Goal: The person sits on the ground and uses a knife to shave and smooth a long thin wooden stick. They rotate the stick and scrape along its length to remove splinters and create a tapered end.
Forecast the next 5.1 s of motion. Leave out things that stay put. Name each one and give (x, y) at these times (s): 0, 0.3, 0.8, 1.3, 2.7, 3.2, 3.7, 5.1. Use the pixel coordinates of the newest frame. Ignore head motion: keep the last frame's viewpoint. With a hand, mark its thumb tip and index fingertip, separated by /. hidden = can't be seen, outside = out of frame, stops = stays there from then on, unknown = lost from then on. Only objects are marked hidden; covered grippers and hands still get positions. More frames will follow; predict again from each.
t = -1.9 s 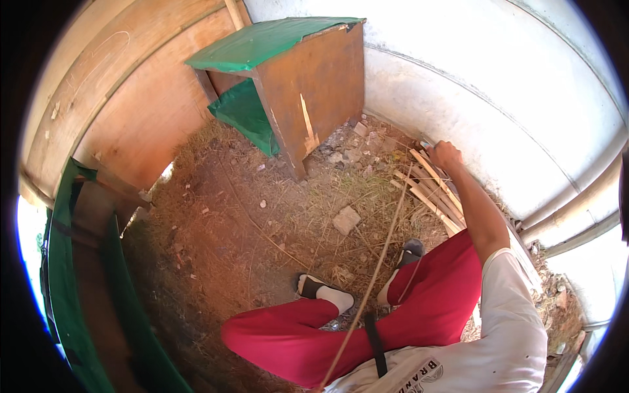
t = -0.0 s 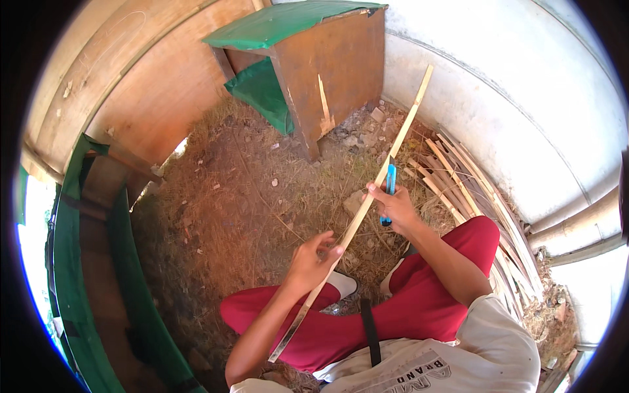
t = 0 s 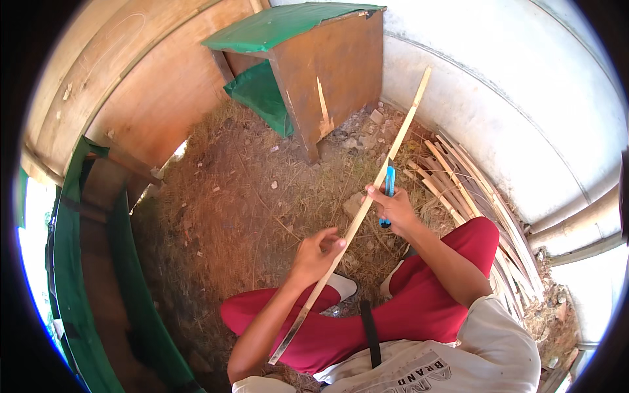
long thin bamboo stick: (351, 232) (358, 228) (359, 227) (352, 231) (358, 195) (358, 197) (362, 186) (357, 190)
blue utility knife: (388, 192) (391, 190) (386, 197) (381, 198) (420, 166) (424, 165) (431, 162) (413, 174)
left hand: (340, 243)/(333, 230) (343, 211)/(343, 214) (285, 169)/(280, 165) (356, 263)/(334, 236) (281, 258)/(276, 242) (286, 258)/(264, 234) (300, 262)/(294, 261) (330, 232)/(334, 234)
right hand: (370, 183)/(369, 189) (371, 187)/(373, 195) (364, 197)/(371, 204) (361, 199)/(365, 204) (410, 153)/(401, 155) (417, 150)/(408, 151) (426, 146)/(418, 147) (409, 158)/(400, 159)

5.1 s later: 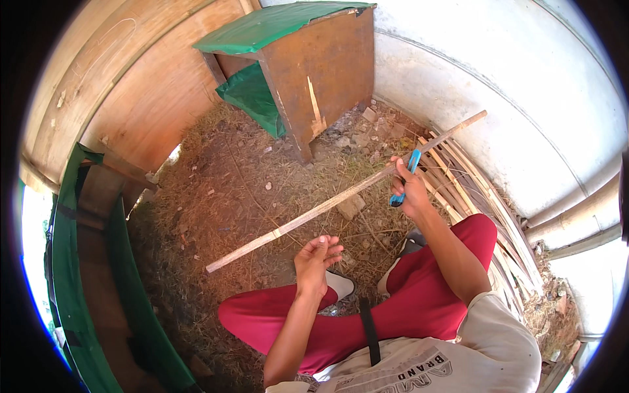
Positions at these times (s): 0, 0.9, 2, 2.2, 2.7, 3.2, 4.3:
long thin bamboo stick: (350, 193) (351, 199) (352, 232) (350, 246) (340, 244) (332, 264) (324, 290)
blue utility knife: (407, 175) (393, 185) (393, 191) (386, 203) (378, 190) (358, 217) (383, 185)
left hand: (324, 236)/(328, 237) (317, 233)/(319, 231) (325, 319)/(312, 312) (336, 322)/(317, 305) (335, 243)/(346, 250) (326, 264)/(338, 279) (318, 291)/(331, 305)
right hand: (402, 159)/(393, 160) (383, 174)/(377, 177) (378, 182)/(371, 190) (367, 197)/(367, 203) (371, 193)/(366, 191) (357, 223)/(358, 211) (381, 187)/(393, 194)

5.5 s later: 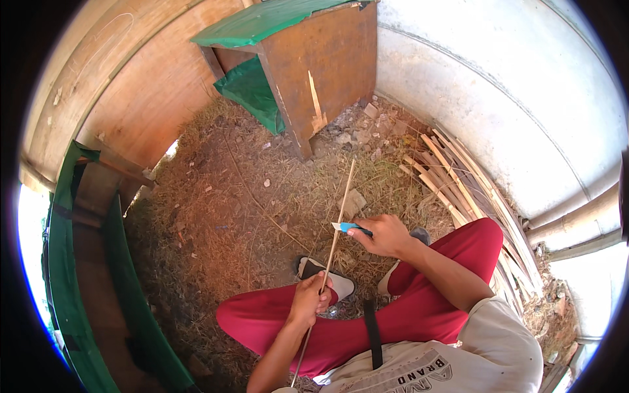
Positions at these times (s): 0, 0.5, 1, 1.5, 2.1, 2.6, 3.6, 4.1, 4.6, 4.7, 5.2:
long thin bamboo stick: (326, 273) (328, 286) (321, 299) (326, 281) (332, 303) (327, 278) (337, 296) (318, 301) (325, 256) (329, 241) (319, 216)
blue utility knife: (354, 229) (356, 226) (384, 187) (355, 237) (380, 195) (361, 229) (371, 210) (397, 196) (404, 189) (418, 181) (431, 185)
left hand: (321, 272)/(330, 285) (325, 282)/(332, 294) (315, 303)/(323, 317) (321, 283)/(327, 295) (326, 308)/(331, 319) (328, 284)/(327, 288) (335, 301)/(335, 307) (317, 308)/(318, 314) (333, 262)/(323, 245) (339, 246)/(333, 229) (335, 219)/(325, 195)
right hand: (353, 234)/(357, 226) (354, 228)/(363, 223) (382, 188)/(386, 194) (354, 242)/(359, 235) (379, 195)/(391, 200) (358, 231)/(365, 230) (364, 213)/(372, 212) (392, 196)/(405, 201) (402, 171)/(383, 182) (411, 166)/(393, 176) (422, 169)/(415, 182)

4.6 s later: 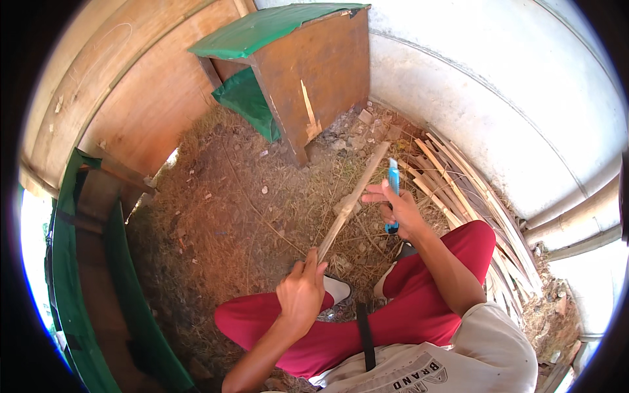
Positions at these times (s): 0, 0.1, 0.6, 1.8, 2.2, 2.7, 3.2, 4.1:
long thin bamboo stick: (316, 259) (320, 246) (310, 221) (316, 275) (322, 292) (333, 322) (316, 277) (319, 204)
blue utility knife: (393, 194) (406, 185) (420, 189) (414, 177) (370, 212) (387, 195) (426, 175) (423, 194)
left hand: (323, 265)/(314, 249) (329, 250)/(323, 233) (326, 224)/(316, 201) (307, 291)/(308, 285) (318, 308)/(318, 302) (327, 343)/(327, 339) (309, 295)/(303, 283) (324, 241)/(322, 232)
right hand: (390, 176)/(373, 187) (398, 171)/(382, 181) (410, 174)/(405, 186) (399, 177)/(397, 173) (369, 216)/(373, 211) (383, 199)/(392, 202) (409, 172)/(410, 185) (416, 177)/(407, 188)

